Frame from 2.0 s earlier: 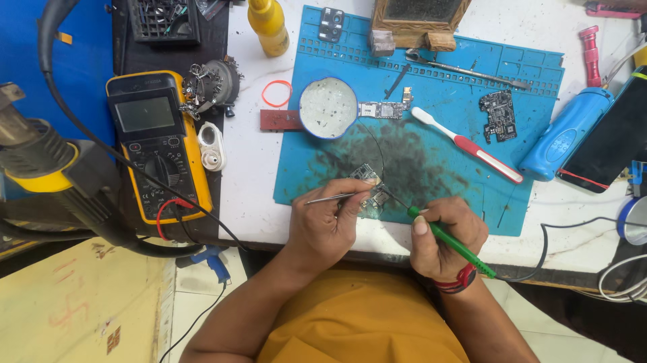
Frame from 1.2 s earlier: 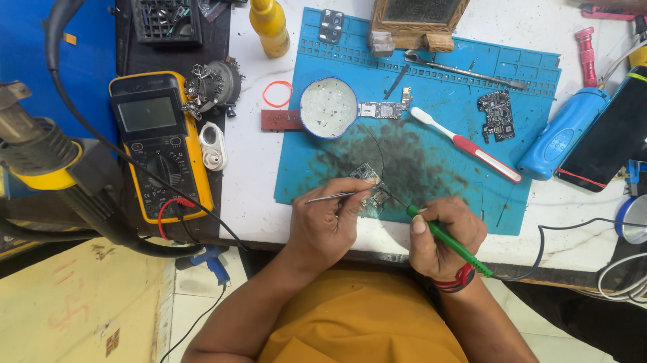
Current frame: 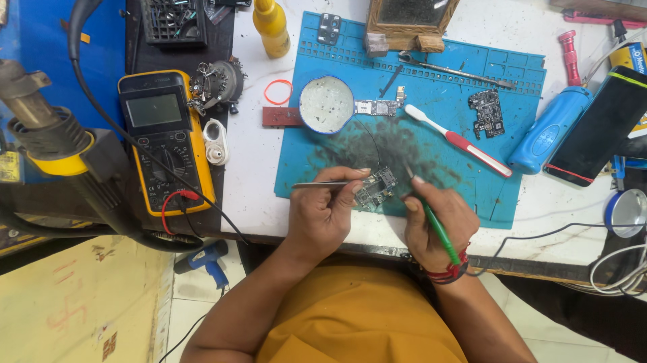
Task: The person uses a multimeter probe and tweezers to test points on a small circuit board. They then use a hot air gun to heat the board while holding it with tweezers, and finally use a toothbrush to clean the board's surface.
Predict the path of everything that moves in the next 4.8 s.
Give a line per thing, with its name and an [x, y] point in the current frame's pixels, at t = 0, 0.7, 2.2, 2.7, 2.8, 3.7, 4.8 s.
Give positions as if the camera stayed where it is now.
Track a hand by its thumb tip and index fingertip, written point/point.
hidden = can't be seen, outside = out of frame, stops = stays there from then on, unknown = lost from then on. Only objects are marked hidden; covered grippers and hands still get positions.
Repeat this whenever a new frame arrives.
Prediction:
right hand: [409, 194]/[417, 180] [409, 201]/[412, 196] stops

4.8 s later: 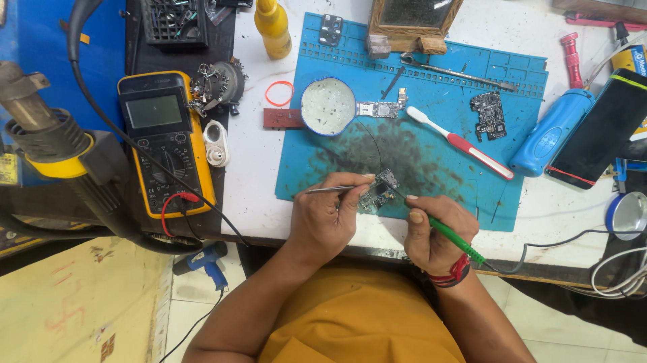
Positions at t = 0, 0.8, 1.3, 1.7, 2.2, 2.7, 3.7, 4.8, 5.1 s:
green soldering iron: [437, 225] [435, 224] [437, 223] [435, 223] [440, 223] [436, 223] [440, 231] [403, 197] [401, 193]
metal tweezers: [338, 189] [338, 189] [338, 188] [338, 189] [338, 188] [338, 188] [329, 186] [301, 199] [304, 182]
small circuit board: [378, 192] [379, 191] [379, 191] [379, 192] [378, 191] [378, 191] [377, 191] [372, 183] [367, 176]
left hand: [363, 185]/[364, 180] [363, 185]/[365, 180] [363, 185]/[364, 180] [363, 185]/[365, 180] [363, 185]/[363, 180] [363, 185]/[364, 180] [358, 185]/[359, 177] [335, 195]/[334, 180] [338, 180]/[336, 166]
right hand: [413, 204]/[413, 198] [410, 204]/[411, 198] [413, 203]/[414, 197] [410, 204]/[411, 198] [417, 203]/[414, 196] [413, 204]/[412, 198] [419, 199]/[421, 186] [369, 204]/[383, 177] [370, 201]/[383, 171]

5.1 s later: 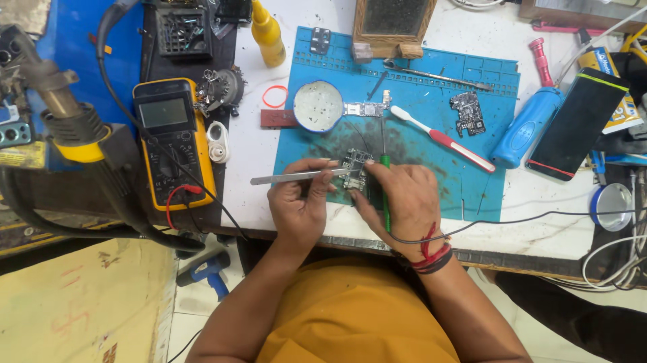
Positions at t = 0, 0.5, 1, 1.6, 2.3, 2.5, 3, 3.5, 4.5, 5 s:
green soldering iron: [386, 185] [422, 215] [418, 219] [417, 218] [420, 218] [418, 218] [419, 217] [373, 194] [413, 199] [413, 226]
metal tweezers: [298, 176] [311, 175] [322, 179] [324, 180] [322, 179] [323, 179] [324, 179] [296, 189] [314, 184] [323, 182]
small circuit board: [355, 170] [357, 166] [357, 167] [357, 167] [356, 168] [356, 168] [356, 169] [351, 176] [364, 166] [367, 165]
left hand: [328, 174]/[327, 162] [339, 172]/[338, 167] [348, 175]/[345, 172] [348, 176]/[346, 173] [347, 175]/[345, 173] [347, 176]/[345, 174] [348, 176]/[346, 174] [325, 183]/[322, 171] [342, 180]/[342, 175] [349, 180]/[347, 176]
right hand: [359, 194]/[369, 164] [410, 204]/[413, 194] [398, 206]/[407, 205] [398, 206]/[407, 204] [400, 204]/[409, 203] [400, 204]/[407, 203] [401, 206]/[408, 203] [366, 203]/[358, 170] [401, 201]/[412, 178] [397, 209]/[407, 209]

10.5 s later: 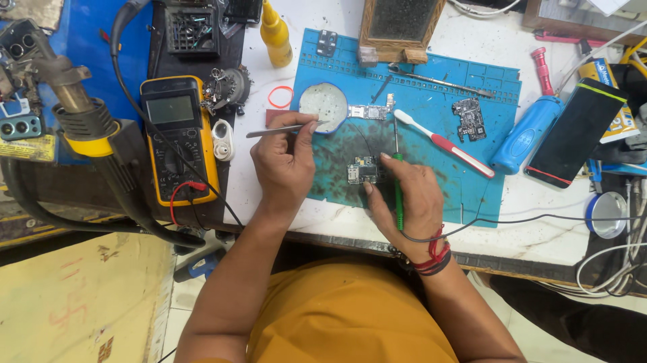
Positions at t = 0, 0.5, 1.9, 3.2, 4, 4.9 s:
green soldering iron: [398, 182] [411, 180] [412, 225] [410, 225] stops
metal tweezers: [286, 129] [277, 134] [328, 178] stops
left hand: [312, 122]/[309, 119] [308, 126]/[304, 121] [352, 176]/[348, 175] stops
right hand: [370, 187]/[384, 156] [398, 187]/[415, 157] [394, 209]/[402, 208] [393, 211]/[400, 210] stops

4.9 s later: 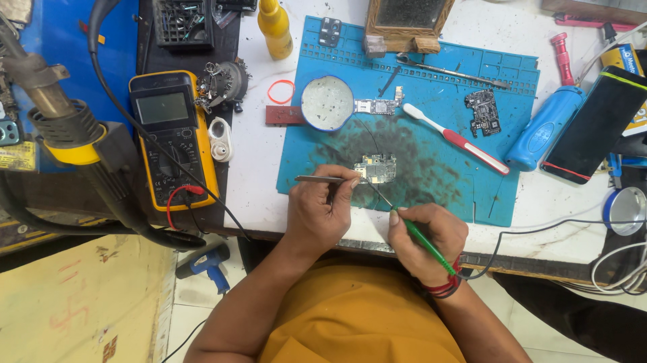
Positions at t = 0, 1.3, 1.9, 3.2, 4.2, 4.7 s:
green soldering iron: [412, 229] [422, 232] [405, 197] [437, 201] [433, 202] [431, 205]
small circuit board: [376, 169] [375, 170] [370, 178] [379, 183] stops
right hand: [396, 213]/[406, 214] [403, 214]/[411, 214] [378, 197]/[389, 169] [409, 190]/[410, 185] [406, 190]/[407, 186] [405, 192]/[405, 189]

